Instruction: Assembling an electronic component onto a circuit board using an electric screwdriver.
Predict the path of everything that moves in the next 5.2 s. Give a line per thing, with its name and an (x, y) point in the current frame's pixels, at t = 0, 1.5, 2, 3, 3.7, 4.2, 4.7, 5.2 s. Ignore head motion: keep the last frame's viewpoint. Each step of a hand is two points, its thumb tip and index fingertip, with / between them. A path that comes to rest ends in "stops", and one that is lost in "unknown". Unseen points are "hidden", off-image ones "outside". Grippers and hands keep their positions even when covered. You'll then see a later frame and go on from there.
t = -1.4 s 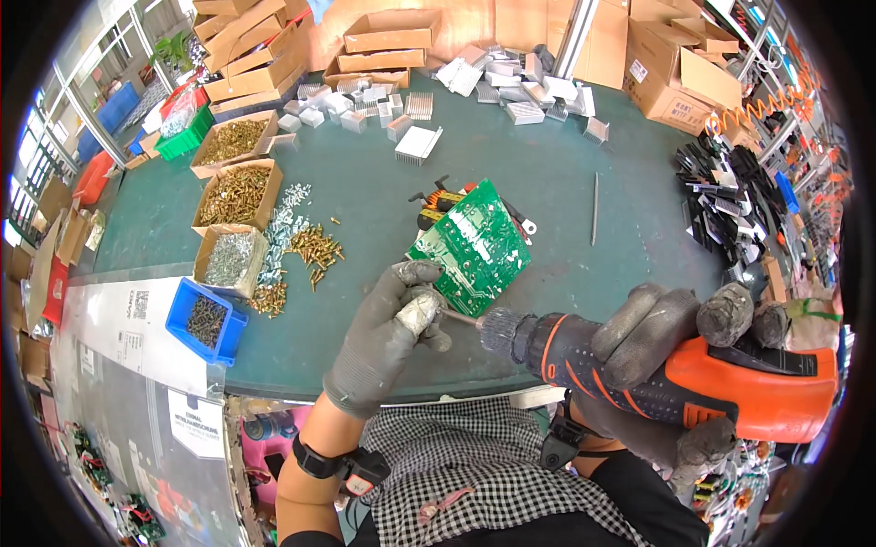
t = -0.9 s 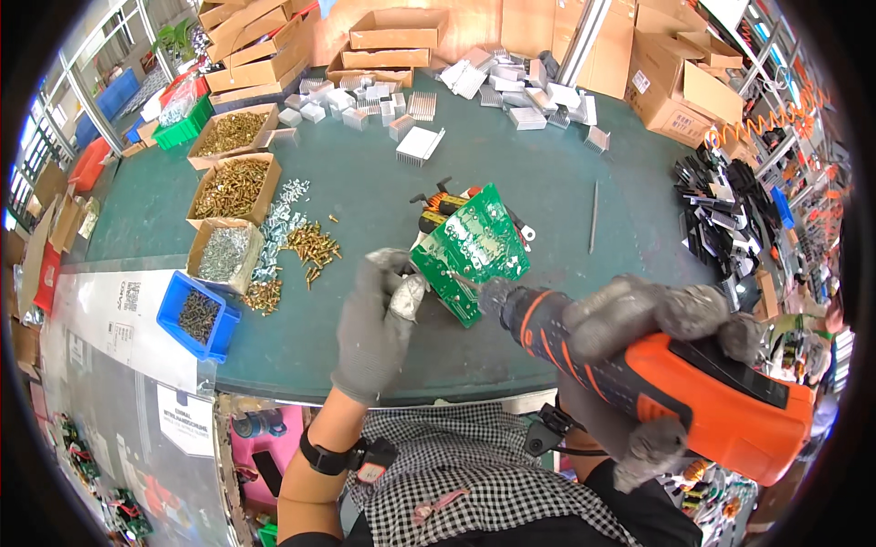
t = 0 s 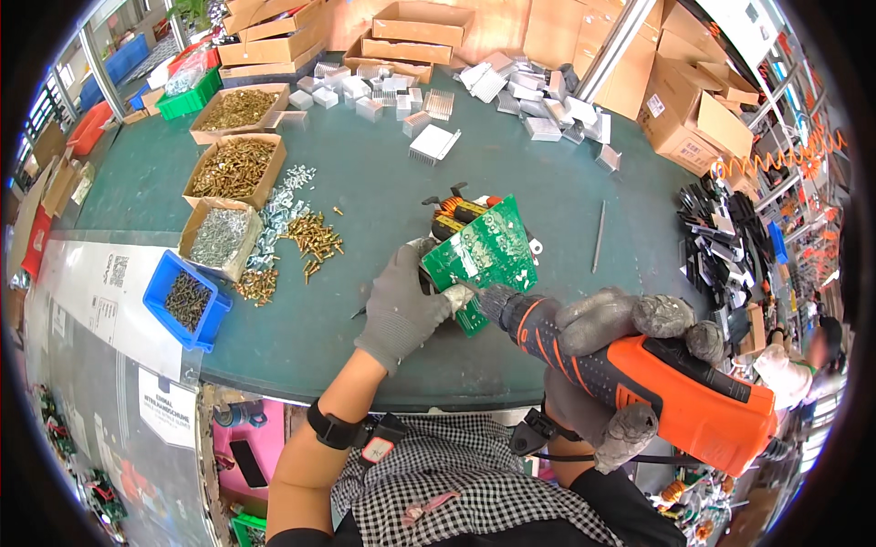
orange and black electric screwdriver: (623, 366) (576, 386) (546, 392) (471, 438) (458, 435) (460, 429) (462, 436) (473, 441)
small silver metal clip: hidden hidden hidden hidden hidden hidden (324, 279) (376, 330)
small dark screw: hidden hidden hidden hidden (351, 357) (357, 327) (365, 328) (388, 324)
left hand: (469, 292)/(422, 246) (431, 292)/(420, 254) (423, 301)/(416, 265) (243, 304)/(245, 288) (332, 359)/(352, 344) (270, 262)/(262, 249) (327, 279)/(318, 272) (390, 319)/(395, 317)
right hand: (590, 440)/(708, 326) (550, 417)/(587, 375) (583, 417)/(540, 414) (496, 484)/(485, 457) (480, 499)/(484, 449) (478, 489)/(473, 439) (479, 497)/(477, 447) (487, 501)/(484, 455)

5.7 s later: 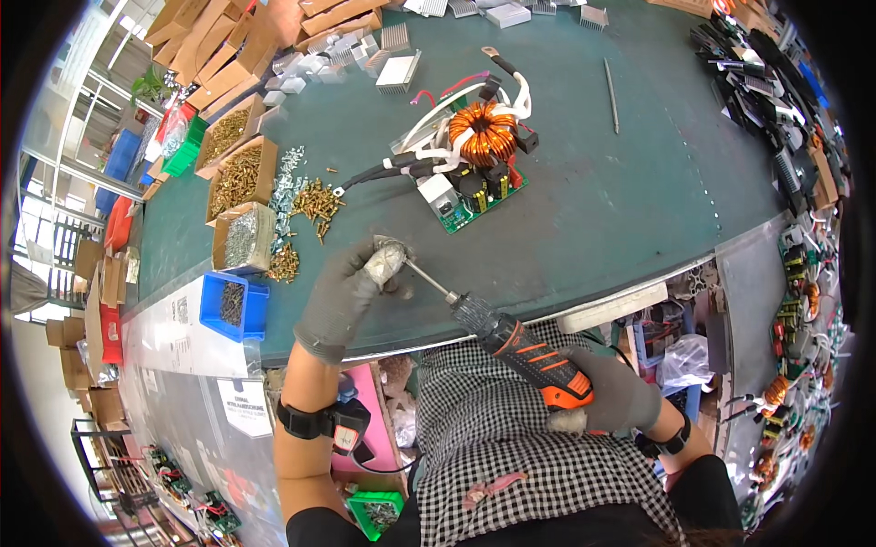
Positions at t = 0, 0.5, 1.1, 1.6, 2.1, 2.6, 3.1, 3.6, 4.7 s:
orange and black electric screwdriver: (531, 357) (544, 349) (553, 349) (547, 352) (544, 345) (540, 351) (538, 353) (545, 353) (545, 341)
small silver metal clip: (413, 262) (436, 259) (438, 242) (439, 227) (453, 221) (442, 219) (435, 217) (434, 215) (445, 214)
small dark screw: (405, 260) (424, 227) (446, 226) (445, 232) (458, 224) hidden hidden hidden hidden
left hand: (401, 254)/(409, 257) (390, 232)/(401, 232) (428, 239)/(426, 225) (434, 234)/(435, 224) (447, 232)/(445, 227) (436, 228)/(442, 224) (433, 227)/(430, 221) (432, 228)/(428, 221) (442, 223)/(436, 217)
right hand: (547, 431)/(554, 360) (559, 429)/(556, 370) (565, 429)/(568, 373) (560, 424)/(562, 368) (555, 415)/(555, 363) (559, 427)/(558, 378) (556, 428)/(558, 378) (583, 411)/(552, 391) (564, 400)/(552, 368)

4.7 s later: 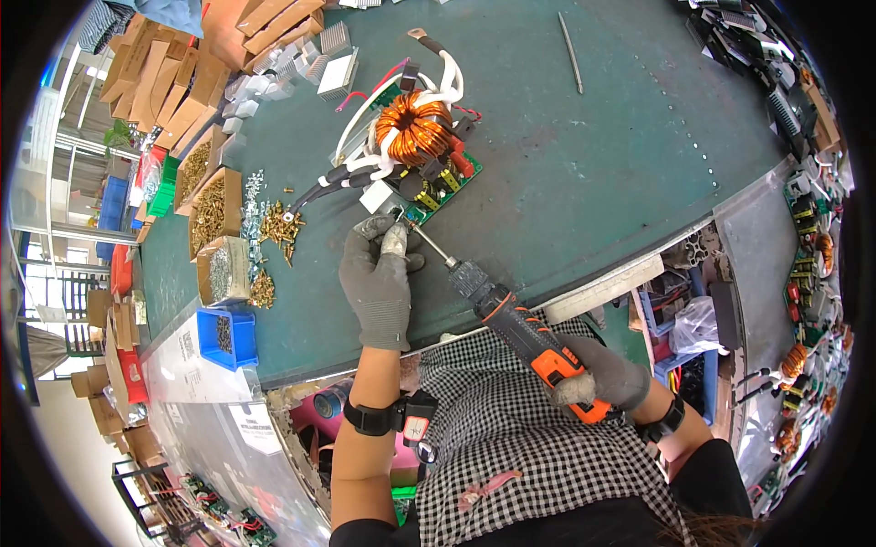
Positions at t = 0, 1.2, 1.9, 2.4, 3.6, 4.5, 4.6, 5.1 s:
orange and black electric screwdriver: (526, 336) (509, 326) stops
left hand: (396, 227)/(391, 221) (394, 229)/(377, 210) (399, 217)/(369, 186) (398, 217)/(374, 186) (392, 219)/(372, 191) (397, 219)/(371, 185) (396, 223)/(372, 186) (397, 220)/(378, 195)
right hand: (548, 400)/(539, 363) (533, 388)/(521, 356) (545, 378)/(523, 357) (546, 376)/(527, 357) (544, 373)/(530, 358) (543, 378)/(519, 354) (540, 385)/(525, 357) (521, 395)/(526, 343)

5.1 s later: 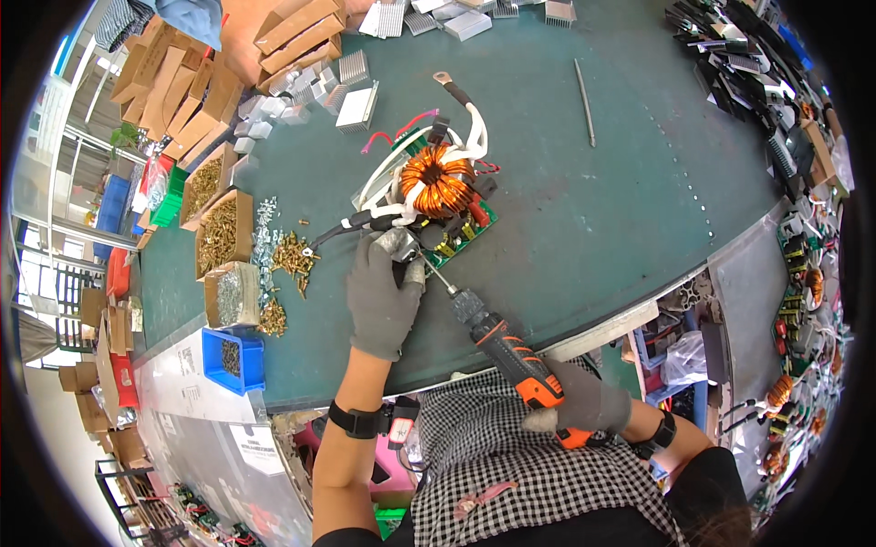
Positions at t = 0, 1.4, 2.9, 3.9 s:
right hand: (523, 427)/(528, 380) (559, 446)/(545, 400) (562, 376)/(526, 402) (563, 402)/(540, 401)

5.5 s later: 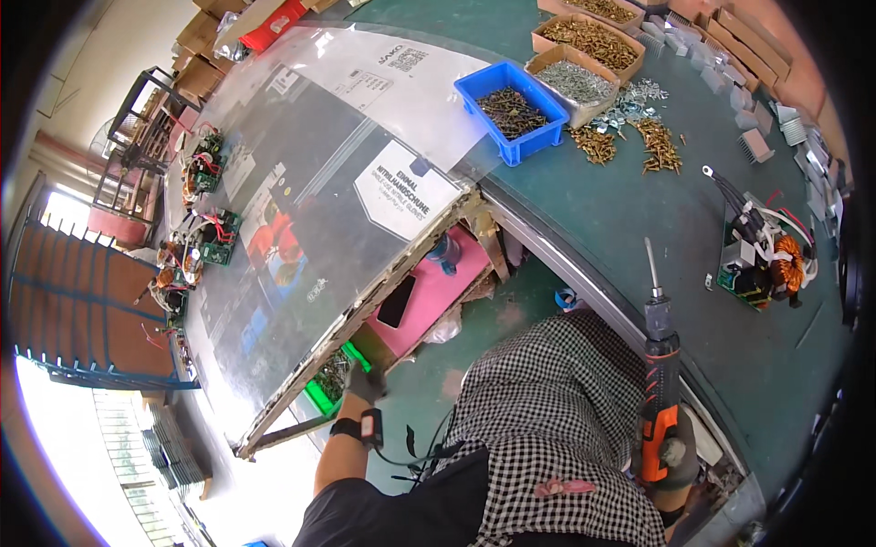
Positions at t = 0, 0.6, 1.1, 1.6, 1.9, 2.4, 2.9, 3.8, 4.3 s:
orange and black electric screwdriver: (661, 390) (663, 384) (662, 362) (668, 377) (652, 393) (642, 408) (639, 421) (658, 422) (655, 424)
small dark screw: hidden hidden hidden hidden hidden hidden (669, 278) (691, 269) (697, 276)
left hand: (359, 351)/(372, 354) (686, 380)/(686, 359) (681, 372)/(682, 340) (686, 392)/(691, 357) (512, 112)/(506, 102) (485, 96)/(476, 88) (690, 273)/(666, 280) (699, 269)/(698, 255) (706, 276)/(711, 266)
right hand: (669, 442)/(660, 404) (642, 463)/(640, 435) (637, 448)/(638, 423) (630, 449)/(631, 404) (623, 460)/(631, 424) (617, 472)/(627, 433) (615, 491)/(626, 450) (624, 485)/(639, 449) (624, 481)/(639, 445)

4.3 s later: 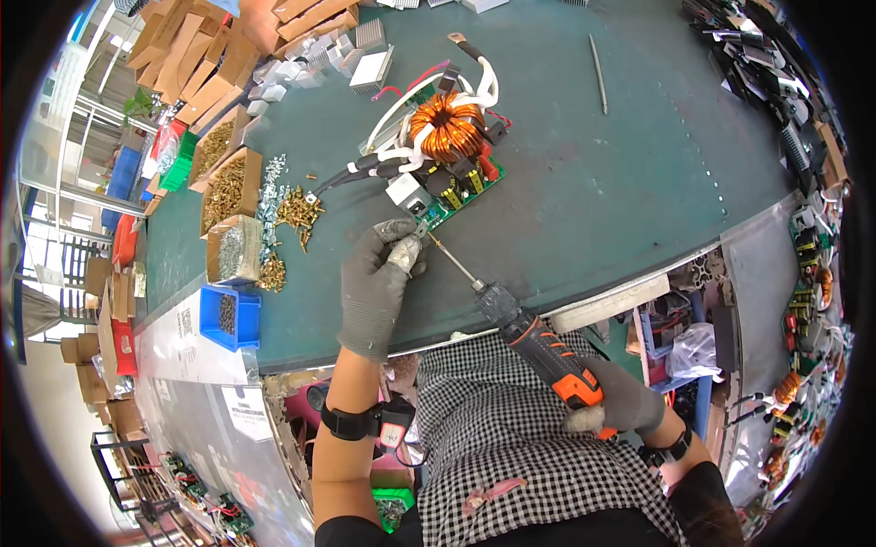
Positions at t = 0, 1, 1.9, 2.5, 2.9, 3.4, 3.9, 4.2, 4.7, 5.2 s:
orange and black electric screwdriver: (545, 356) (534, 358) (526, 325) (529, 323) (528, 323) (519, 321) (536, 331) stops
small silver metal clip: (420, 230) hidden (425, 205) (428, 202) (426, 204) (420, 206) hidden hidden hidden hidden
small dark screw: (428, 234) (423, 255) (428, 207) (431, 205) (429, 207) (423, 209) hidden hidden hidden hidden
left hand: (412, 242)/(412, 226) (416, 250)/(415, 238) (423, 226)/(388, 175) (421, 211)/(392, 169) (424, 213)/(395, 169) (419, 215)/(393, 181) (422, 215)/(395, 183) (414, 213)/(392, 181) (418, 212)/(393, 180) (420, 217)/(390, 183)
right hand: (563, 428)/(561, 377) (553, 431)/(557, 385) (542, 385)/(535, 369) (556, 375)/(536, 365) (554, 377)/(537, 363) (542, 380)/(531, 363) (557, 391)/(553, 375) (551, 388)/(544, 368) stops

